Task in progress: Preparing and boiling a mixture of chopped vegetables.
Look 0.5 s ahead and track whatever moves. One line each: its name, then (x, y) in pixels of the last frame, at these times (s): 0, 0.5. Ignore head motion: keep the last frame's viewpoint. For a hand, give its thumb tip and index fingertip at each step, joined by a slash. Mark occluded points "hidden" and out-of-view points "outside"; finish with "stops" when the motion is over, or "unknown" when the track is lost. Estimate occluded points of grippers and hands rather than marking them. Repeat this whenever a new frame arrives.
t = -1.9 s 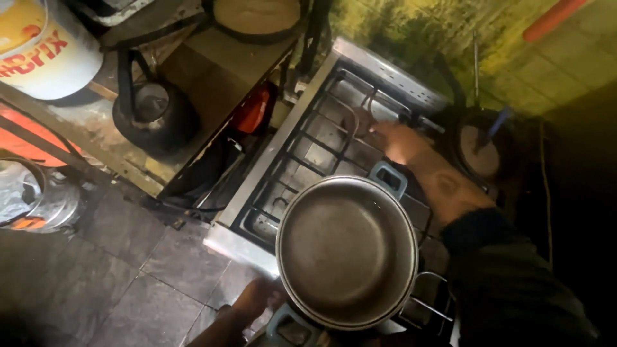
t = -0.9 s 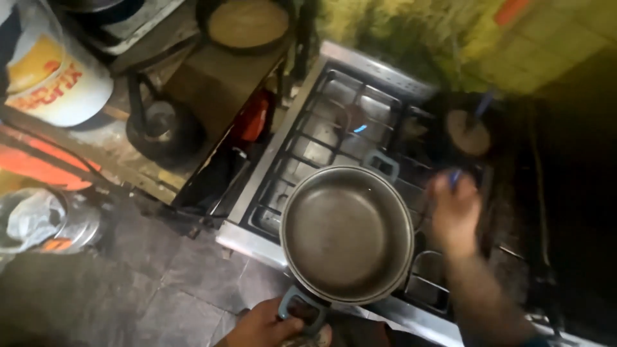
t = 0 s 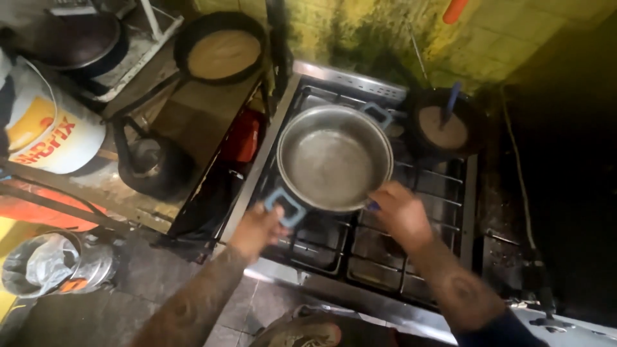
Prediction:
steel pot with blue-grey handles: (335, 159) (342, 111)
blue lighter: (372, 205) (341, 156)
left hand: (279, 209)/(280, 208) (230, 216)/(217, 196)
right hand: (375, 210)/(371, 193) (339, 159)/(342, 140)

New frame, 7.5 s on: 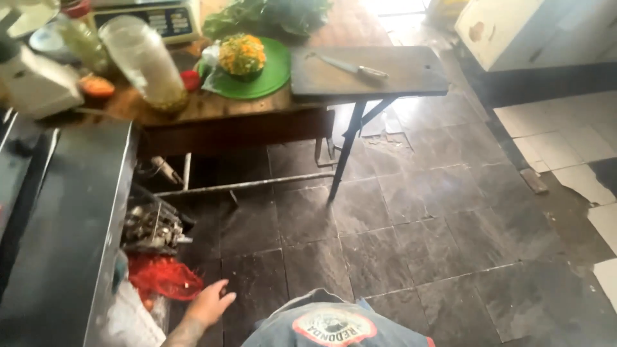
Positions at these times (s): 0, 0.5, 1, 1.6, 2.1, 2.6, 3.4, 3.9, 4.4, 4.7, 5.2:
black tray of chopped vegetables: (242, 56) (242, 56) (242, 56) (265, 81) (267, 97) (270, 88) (275, 68) (298, 68) (305, 61) (317, 56) (296, 68)
clear plastic wrap: (208, 64) (208, 64) (208, 64) (208, 64) (208, 64) (208, 64) (235, 59) (256, 61) (260, 91) (250, 106) (215, 64)
left hand: (234, 296)/(227, 280) (255, 198)/(255, 191) (236, 106)/(234, 101) (242, 53)/(244, 71) (238, 109)/(238, 113) (247, 106)/(253, 109) (250, 90)/(257, 87) (271, 78)/(277, 77) (277, 111)/(277, 115) (241, 105)/(237, 94) (255, 61)/(269, 75)

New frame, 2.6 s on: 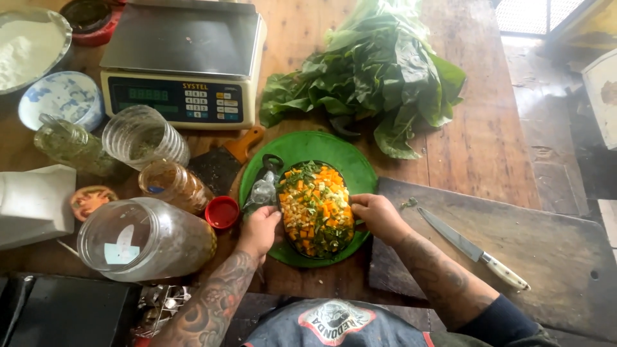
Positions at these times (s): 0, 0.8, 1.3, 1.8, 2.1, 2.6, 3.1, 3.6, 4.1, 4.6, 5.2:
black tray of chopped vegetables: (315, 209) (332, 211) (365, 214) (376, 205) (393, 197) (364, 222) (313, 274) outside outside outside hidden
clear plastic wrap: (263, 191) (276, 189) (304, 184) (296, 180) (279, 195) (245, 186) (245, 186) (245, 186) hidden hidden hidden
left hand: (278, 212)/(285, 211) (290, 223)/(299, 210) (321, 203)/(326, 188) (314, 206)/(311, 206) (268, 195)/(264, 172) (303, 183)/(315, 183) (251, 246)/(273, 238) outside outside unknown
right hand: (352, 207)/(345, 204) (372, 203)/(361, 203) (404, 206)/(393, 206) (420, 198)/(407, 196) (440, 194)/(428, 191) (406, 198)/(395, 198) (333, 220)/(324, 227) outside outside outside unknown

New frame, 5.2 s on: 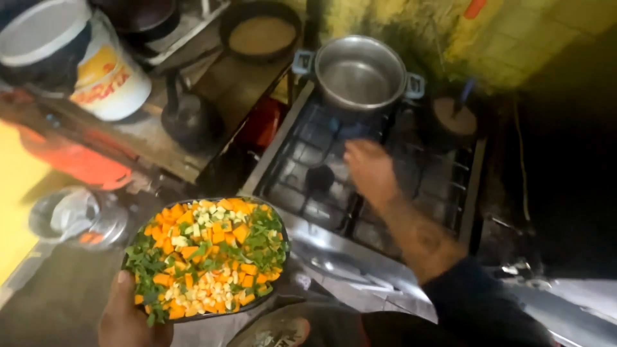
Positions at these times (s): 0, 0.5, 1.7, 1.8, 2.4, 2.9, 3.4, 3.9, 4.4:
steel pot with blue-grey handles: (360, 75) (353, 59) (342, 112) stops
black tray of chopped vegetables: (206, 258) (217, 142) (298, 123) (301, 125) (310, 135) (302, 127) (305, 129) (303, 126) (309, 127)
left hand: (121, 276)/(144, 259) (170, 153)/(165, 129) (272, 94)/(289, 99) (276, 95)/(292, 102) (274, 100)/(284, 102) (273, 93)/(286, 98) (270, 96)/(282, 99) (274, 91)/(287, 96) (278, 91)/(291, 99)
right hand: (347, 156)/(348, 146) (359, 112)/(356, 110) (298, 130)/(308, 83) (300, 123)/(310, 88) (351, 123)/(352, 123) (311, 152)/(314, 114) (342, 125)/(350, 119) (306, 93)/(312, 77) (326, 112)/(325, 101)

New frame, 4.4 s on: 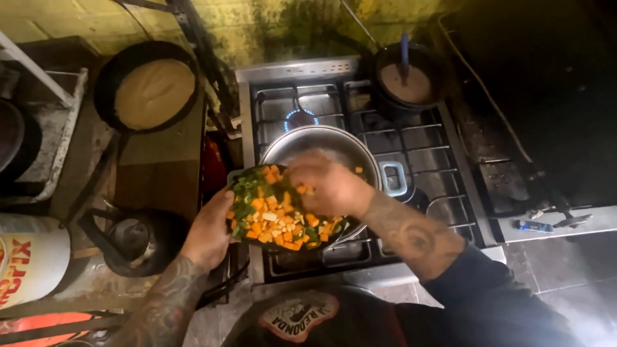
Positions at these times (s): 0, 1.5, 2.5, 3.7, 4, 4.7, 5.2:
black tray of chopped vegetables: (286, 209) (281, 210) (254, 221) (261, 213) (265, 209) (271, 208) (274, 204)
left hand: (229, 194)/(245, 186) (222, 193)/(237, 182) (191, 204)/(207, 193) (206, 198)/(221, 188) (210, 198)/(226, 189) (217, 195)/(230, 184) (220, 194)/(231, 182)
right hand: (301, 193)/(296, 187) (324, 176)/(302, 167) (354, 158)/(340, 142) (299, 236)/(272, 196) (304, 223)/(273, 194) (301, 217)/(275, 193) (297, 195)/(283, 179)

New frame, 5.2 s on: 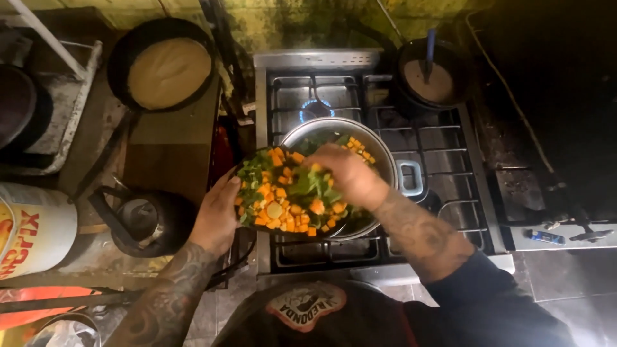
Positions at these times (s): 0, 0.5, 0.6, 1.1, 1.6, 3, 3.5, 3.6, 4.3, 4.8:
black tray of chopped vegetables: (288, 194) (286, 195) (284, 196) (287, 196) (288, 197) (274, 202) (274, 201) (275, 201) (273, 205) (279, 205)
left hand: (235, 180)/(246, 169) (230, 192)/(234, 177) (225, 183)/(239, 172) (233, 182)/(245, 172) (236, 180)/(249, 168) (213, 187)/(225, 176) (212, 187)/(225, 177) (214, 186)/(226, 178) (219, 186)/(234, 174) (225, 186)/(237, 174)
right hand: (313, 187)/(302, 169) (356, 165)/(352, 142) (354, 174)/(341, 148) (303, 200)/(290, 182) (303, 193)/(305, 190) (361, 183)/(348, 163) (343, 209)/(329, 162) (353, 195)/(339, 170) (296, 201)/(263, 193) (300, 187)/(284, 180)

